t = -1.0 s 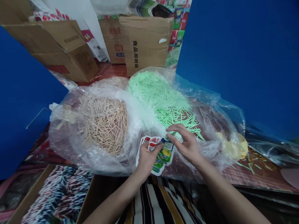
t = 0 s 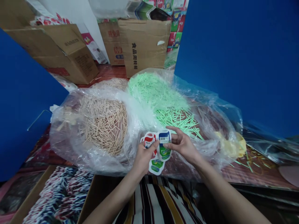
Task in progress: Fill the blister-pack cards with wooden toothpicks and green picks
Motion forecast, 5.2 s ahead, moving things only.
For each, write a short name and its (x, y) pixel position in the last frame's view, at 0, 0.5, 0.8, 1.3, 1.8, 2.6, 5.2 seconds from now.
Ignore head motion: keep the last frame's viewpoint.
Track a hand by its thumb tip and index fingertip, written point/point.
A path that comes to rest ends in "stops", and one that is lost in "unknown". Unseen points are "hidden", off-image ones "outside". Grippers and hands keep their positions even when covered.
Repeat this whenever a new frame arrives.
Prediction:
red and green twin-bottle pack: (158, 143) (163, 155) (172, 161) (172, 162) (171, 168) (164, 155) (162, 147)
left hand: (160, 140)/(159, 139) (164, 153)/(163, 150) (170, 160)/(168, 157) (169, 160)/(172, 159) (168, 171)/(170, 161) (170, 158)/(164, 152) (164, 150)/(160, 145)
right hand: (166, 146)/(165, 130) (169, 159)/(168, 154) (178, 165)/(176, 159) (182, 163)/(178, 158) (183, 167)/(179, 162) (181, 154)/(177, 148) (183, 142)/(180, 143)

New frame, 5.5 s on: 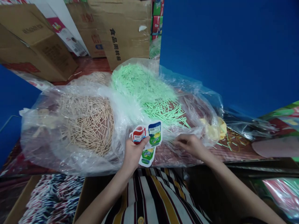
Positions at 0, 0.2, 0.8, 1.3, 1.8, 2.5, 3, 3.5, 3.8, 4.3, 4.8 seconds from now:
red and green twin-bottle pack: (148, 135) (141, 133) (169, 140) (160, 139) stops
red and green twin-bottle pack: (145, 155) (145, 155) (145, 155) (145, 155) (132, 151) (109, 160) (70, 176) (70, 177) (69, 180) (64, 174) (65, 172)
bunch of wooden toothpicks: hidden hidden hidden hidden hidden hidden hidden hidden hidden (96, 129) (93, 119)
left hand: (149, 137)/(146, 132) (144, 135)/(141, 131) (171, 140)/(168, 136) (135, 143)/(129, 142) (123, 142)/(127, 142) (117, 146)/(119, 149) (78, 168)/(85, 165) (82, 163)/(89, 159) (82, 164)/(88, 160) (79, 163)/(84, 157) (79, 162)/(86, 159)
right hand: (175, 140)/(176, 142) (172, 143)/(172, 145) (187, 120)/(186, 122) (157, 132)/(155, 132) (141, 135)/(138, 131) (119, 137)/(123, 136) (86, 137)/(94, 133) unknown

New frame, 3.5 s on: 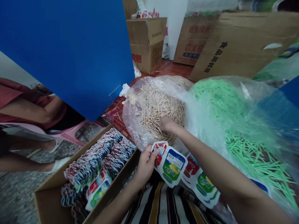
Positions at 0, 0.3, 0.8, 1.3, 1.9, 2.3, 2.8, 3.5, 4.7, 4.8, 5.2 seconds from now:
red and green twin-bottle pack: (167, 163) (166, 165) (167, 158) (168, 157) (175, 156) (175, 150) (180, 150) (184, 147) (198, 152) (201, 155) (216, 164)
bunch of wooden toothpicks: hidden hidden (166, 126) (173, 117) (177, 120) (174, 123) (177, 129) hidden hidden hidden (192, 162)
left hand: (158, 150)/(160, 150) (157, 150)/(159, 150) (157, 149)/(158, 146) (158, 148)/(159, 148) (165, 144)/(165, 146) (167, 142)/(166, 142) (170, 141)/(169, 141) (170, 136)/(170, 138) (189, 149)/(184, 150) (188, 149)/(188, 147) (188, 154)/(192, 154)

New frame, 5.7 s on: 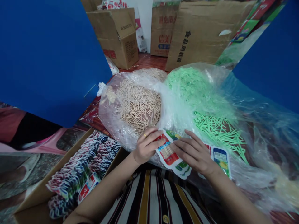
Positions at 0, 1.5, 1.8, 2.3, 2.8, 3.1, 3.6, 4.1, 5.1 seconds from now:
red and green twin-bottle pack: (171, 149) (148, 144) (150, 143) (156, 144) (157, 146) (163, 149) (180, 145) (187, 150) (186, 149)
left hand: (161, 145)/(166, 142) (139, 140)/(140, 139) (142, 139)/(141, 139) (149, 139)/(148, 139) (154, 142)/(152, 142) (157, 144)/(154, 143) (182, 145)/(178, 140) (196, 147)/(190, 144) (193, 144)/(188, 141)
right hand: (179, 152)/(172, 148) (141, 118)/(144, 119) (143, 112)/(145, 99) (153, 127)/(151, 122) (157, 136)/(152, 136) (164, 141)/(159, 135) (186, 137)/(183, 139) (233, 141)/(221, 131) (227, 127)/(227, 132)

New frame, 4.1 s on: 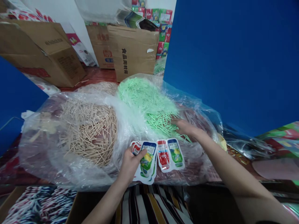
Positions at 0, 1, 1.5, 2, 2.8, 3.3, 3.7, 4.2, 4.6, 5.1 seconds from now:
red and green twin-bottle pack: (143, 156) (141, 154) (143, 156) (142, 156) (143, 155) (143, 156) (142, 155) (139, 153) (137, 152) (141, 150)
bunch of green picks: hidden (174, 120) (176, 116) (171, 119) (166, 122) (153, 132) (151, 134) hidden hidden hidden
left hand: (148, 150)/(145, 148) (145, 148)/(143, 146) (148, 149)/(146, 149) (149, 147)/(147, 147) (150, 148)/(147, 148) (151, 147)/(148, 141) (149, 147)/(146, 144) (145, 146)/(144, 148) (143, 145)/(142, 146) (143, 148)/(142, 146)
right hand: (177, 129)/(169, 124) (170, 120)/(172, 124) (172, 117)/(170, 119) (171, 113)/(170, 115) (166, 114)/(165, 118) (154, 127)/(151, 133) (150, 133)/(146, 136) (148, 142)/(141, 140) (146, 152)/(145, 144) (149, 148)/(150, 135)

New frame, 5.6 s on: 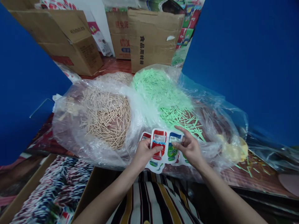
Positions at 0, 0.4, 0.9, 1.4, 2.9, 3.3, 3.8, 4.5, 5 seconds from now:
red and green twin-bottle pack: (167, 146) (166, 145) (170, 152) (174, 163) (175, 141) stops
red and green twin-bottle pack: (152, 161) (152, 161) (152, 161) (152, 161) (152, 161) (138, 157) (132, 158) (101, 163) (93, 160)
left hand: (164, 147)/(161, 143) (163, 147)/(159, 143) (156, 149)/(160, 148) (170, 166)/(170, 165) (144, 146)/(140, 143) (139, 141)/(142, 142) (136, 142)/(138, 148) (112, 150)/(115, 152) (109, 147)/(111, 150)
right hand: (172, 144)/(175, 128) (174, 146)/(175, 143) (184, 160)/(181, 154) (182, 160)/(185, 154) (151, 149)/(150, 143) (152, 140)/(150, 135) (140, 136)/(142, 137) (111, 136)/(111, 131) (112, 124)/(114, 123)

